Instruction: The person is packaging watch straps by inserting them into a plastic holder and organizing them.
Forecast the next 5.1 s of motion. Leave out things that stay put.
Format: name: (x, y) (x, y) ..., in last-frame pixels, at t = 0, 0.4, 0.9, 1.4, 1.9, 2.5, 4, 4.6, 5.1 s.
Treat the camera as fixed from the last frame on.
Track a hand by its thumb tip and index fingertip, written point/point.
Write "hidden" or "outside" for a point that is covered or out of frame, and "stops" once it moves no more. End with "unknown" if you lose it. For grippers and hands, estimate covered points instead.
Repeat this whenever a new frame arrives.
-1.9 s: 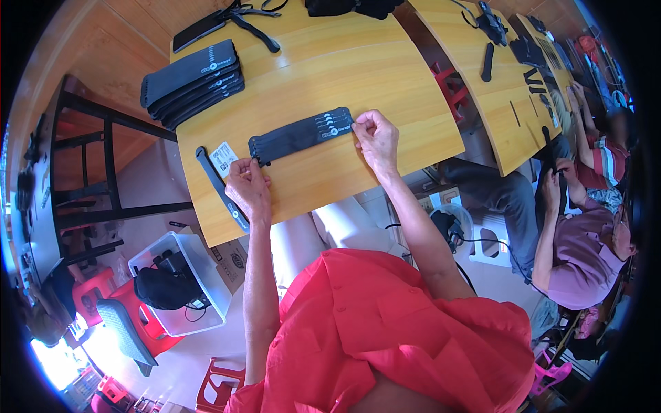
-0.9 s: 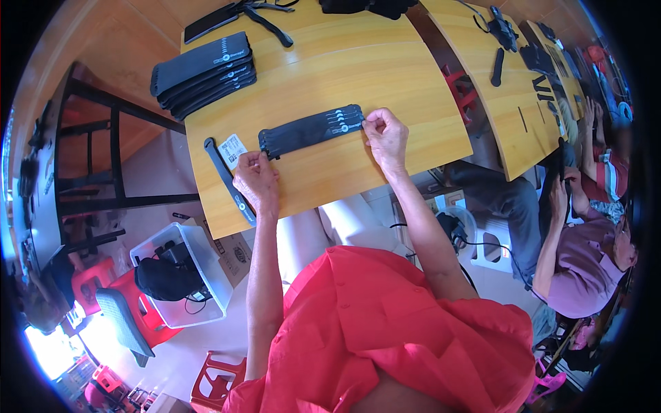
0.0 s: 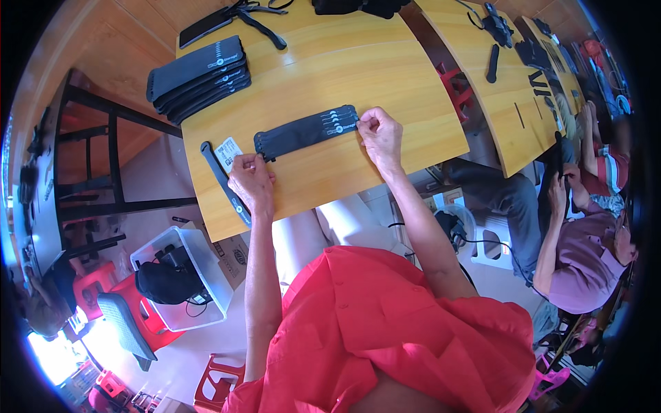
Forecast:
black strap with white logo: (223, 182) (223, 182) (223, 182) (223, 182) (223, 182) (223, 182) (237, 179) (250, 198) (251, 221)
left hand: (258, 155)/(258, 160) (258, 155)/(257, 158) (285, 156)/(261, 136) (305, 160)/(280, 134) (303, 159)/(269, 134) (332, 171)/(310, 137) (243, 218)/(234, 217) (261, 232)/(281, 218) (273, 238)/(284, 226)
right hand: (359, 123)/(362, 122) (360, 120)/(362, 119) (334, 133)/(341, 116) (314, 156)/(318, 120) (350, 132)/(360, 100) (334, 152)/(329, 131) (308, 208)/(303, 203) (292, 244)/(284, 238) (304, 248)/(295, 243)

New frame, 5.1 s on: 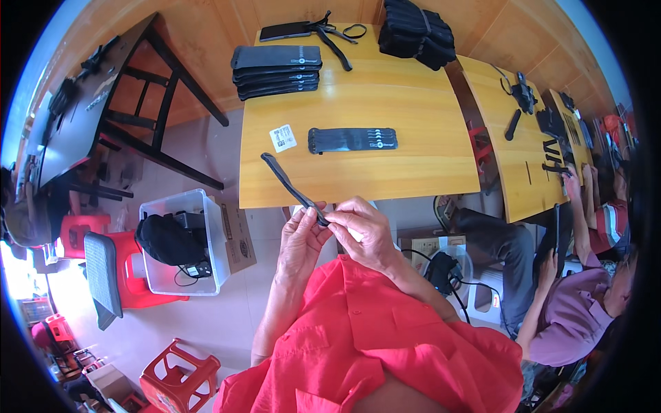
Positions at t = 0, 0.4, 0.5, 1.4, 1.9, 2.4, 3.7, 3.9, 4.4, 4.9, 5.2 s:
black strap with white logo: (293, 190) (294, 192) (293, 192) (294, 192) (288, 193) (294, 182) (304, 173) (308, 172) (309, 174) (305, 167) (303, 172)
left hand: (308, 210)/(319, 203) (312, 211)/(321, 207) (313, 211)/(321, 208) (316, 212)/(323, 215) (313, 223)/(303, 218) (309, 222)/(306, 220) (297, 225)/(298, 221) (298, 223)/(300, 220) (309, 215)/(301, 219) (307, 198)/(304, 211) (293, 206)/(290, 198)
right hand: (335, 223)/(331, 213) (337, 222)/(332, 217) (337, 223)/(332, 217) (335, 221)/(332, 219) (322, 217)/(322, 217) (318, 218)/(317, 216) (303, 228)/(307, 218) (308, 221)/(308, 216) (317, 214)/(318, 211) (320, 193)/(318, 193) (332, 164)/(332, 158)

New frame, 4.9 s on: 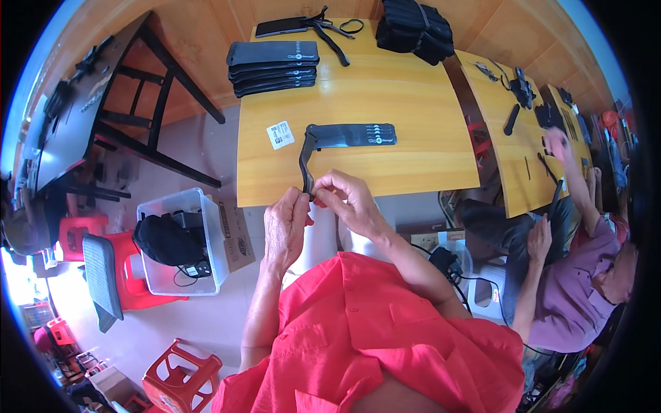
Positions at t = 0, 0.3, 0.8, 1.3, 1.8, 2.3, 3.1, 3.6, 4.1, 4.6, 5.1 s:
black strap with white logo: (304, 164) (302, 169) (301, 169) (239, 100) (232, 172) (261, 181) (266, 187) (261, 192) (274, 188) (270, 195) (287, 184)
left hand: (307, 196)/(304, 209) (292, 204)/(289, 196) (301, 174)/(315, 179) (233, 114)/(246, 118) (230, 185)/(251, 189) (254, 185)/(276, 183) (271, 187)/(288, 196) (270, 191)/(286, 201) (269, 194)/(289, 202) (298, 233)/(283, 218) (285, 231)/(281, 219)
right hand: (320, 191)/(318, 190) (331, 161)/(331, 155) (316, 159)/(319, 130) (314, 159)/(318, 131) (306, 165)/(311, 132) (300, 192)/(299, 173) (306, 227)/(299, 220) (308, 226)/(302, 220) (304, 226)/(304, 222) (302, 224)/(302, 225) (294, 226)/(291, 224)

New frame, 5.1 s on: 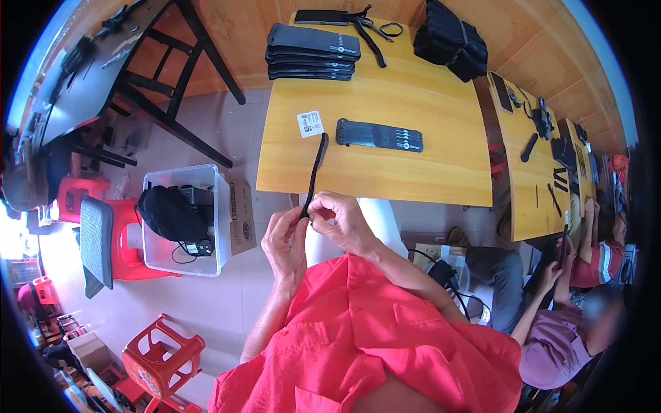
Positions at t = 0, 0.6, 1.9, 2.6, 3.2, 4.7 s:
black strap with white logo: (314, 173) (313, 173) (273, 199) (282, 184) (289, 185) (344, 190)
left hand: (304, 221)/(302, 209) (278, 219)/(286, 212) (301, 203)/(298, 200) (301, 199)/(317, 208) (321, 203)/(323, 217) (332, 233)/(325, 255)
right hand: (314, 217)/(312, 215) (301, 222)/(301, 218) (314, 200)/(305, 194) (323, 205)/(318, 200) (331, 208)/(326, 202) (344, 232)/(353, 232)

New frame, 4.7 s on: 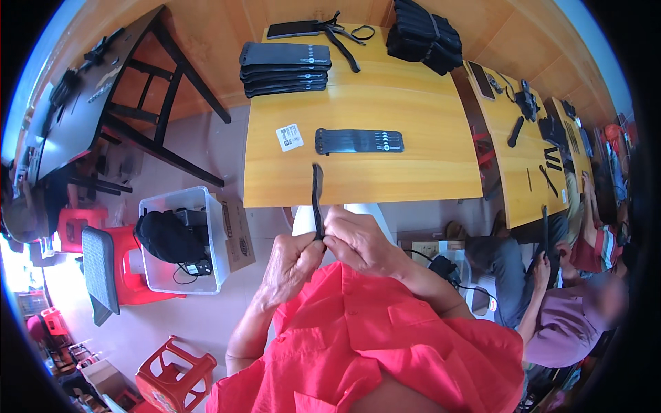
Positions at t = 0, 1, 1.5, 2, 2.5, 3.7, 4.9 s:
black strap with white logo: (316, 200) (185, 189) (278, 143) (286, 139) stops
black strap with end loop: hidden (462, 152) (437, 180) (377, 202) (371, 208) (373, 219) (376, 212)
left hand: (314, 242)/(311, 264) (147, 253)/(158, 272) (263, 178)/(269, 193) (313, 205)/(310, 186) (371, 223)/(370, 199) (366, 219)/(365, 197) (358, 208)/(359, 193)
right hand: (325, 241)/(334, 239) (522, 168)/(518, 177) (489, 169)/(484, 186) (404, 191)/(398, 205) (383, 201)/(377, 219) (374, 207)/(373, 201) (375, 208)/(373, 190)

